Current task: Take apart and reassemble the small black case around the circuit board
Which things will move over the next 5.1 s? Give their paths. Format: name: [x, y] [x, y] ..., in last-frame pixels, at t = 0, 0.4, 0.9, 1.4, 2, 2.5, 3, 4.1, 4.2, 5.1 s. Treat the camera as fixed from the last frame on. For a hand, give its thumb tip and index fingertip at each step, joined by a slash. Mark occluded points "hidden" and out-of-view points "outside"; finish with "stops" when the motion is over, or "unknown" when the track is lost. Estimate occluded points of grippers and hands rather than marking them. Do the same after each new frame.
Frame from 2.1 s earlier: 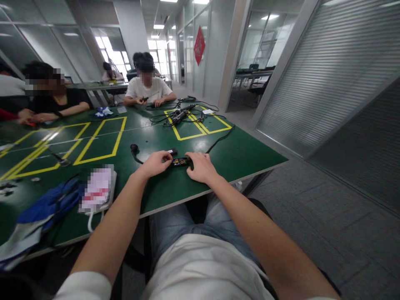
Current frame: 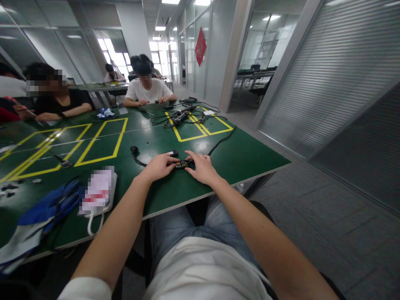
left hand: [174, 165]/[180, 163] [171, 165]/[175, 163] [172, 165]/[174, 166] [176, 165]/[179, 157] [176, 163]/[182, 161] [173, 165]/[174, 164] [171, 166]/[173, 167] [176, 166]/[176, 159] [177, 166]/[177, 158] [177, 166]/[182, 163]
right hand: [187, 169]/[183, 154] [187, 167]/[186, 163] [186, 168]/[186, 163] [186, 168]/[183, 157] [186, 169]/[184, 157] [187, 168]/[188, 164] [188, 168]/[188, 164] [187, 168]/[185, 160] [187, 168]/[184, 160] [189, 169]/[186, 162]

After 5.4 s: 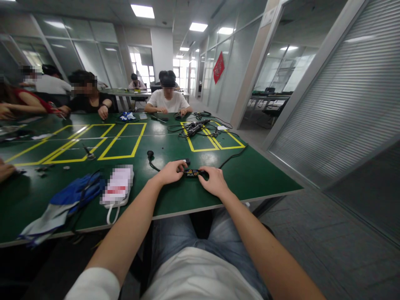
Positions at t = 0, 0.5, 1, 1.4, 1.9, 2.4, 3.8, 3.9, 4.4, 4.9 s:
left hand: [180, 174]/[188, 170] [182, 173]/[186, 173] [186, 174]/[189, 172] [189, 174]/[193, 174] [189, 172]/[190, 169] [189, 167]/[193, 166] [182, 171]/[187, 171] [182, 171]/[187, 171] [183, 172]/[187, 171] [187, 172]/[192, 168]
right hand: [200, 176]/[197, 171] [204, 174]/[199, 174] [201, 177]/[196, 166] [199, 179]/[195, 174] [197, 178]/[194, 165] [198, 177]/[196, 159] [204, 174]/[200, 174] [205, 173]/[200, 174] [203, 175]/[199, 171] [198, 176]/[196, 163]

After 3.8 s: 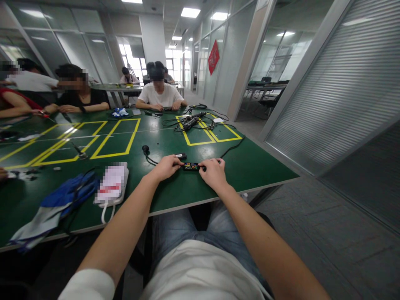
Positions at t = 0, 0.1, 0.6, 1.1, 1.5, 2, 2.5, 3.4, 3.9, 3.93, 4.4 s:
left hand: [179, 167]/[184, 166] [179, 166]/[184, 166] [180, 167]/[184, 166] [184, 167]/[189, 163] [184, 160]/[189, 158] [182, 165]/[186, 164] [179, 166]/[182, 167] [179, 170]/[186, 166] [179, 168]/[184, 163] [179, 168]/[183, 163] [183, 162]/[188, 162]
right hand: [202, 168]/[197, 168] [202, 168]/[197, 168] [201, 169]/[196, 166] [195, 170]/[193, 158] [194, 171]/[192, 157] [194, 171]/[193, 164] [199, 169]/[194, 167] [196, 170]/[192, 160] [193, 171]/[191, 161] [193, 171]/[191, 161] [193, 172]/[191, 158]

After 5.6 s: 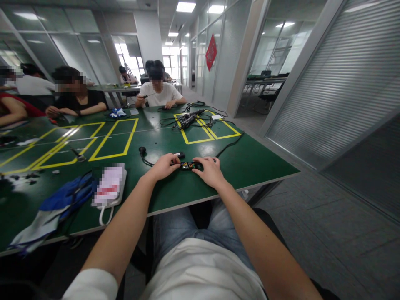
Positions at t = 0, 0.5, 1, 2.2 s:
right hand: [193, 168]/[191, 161] [194, 168]/[195, 166] [193, 167]/[195, 166] [193, 168]/[199, 167]

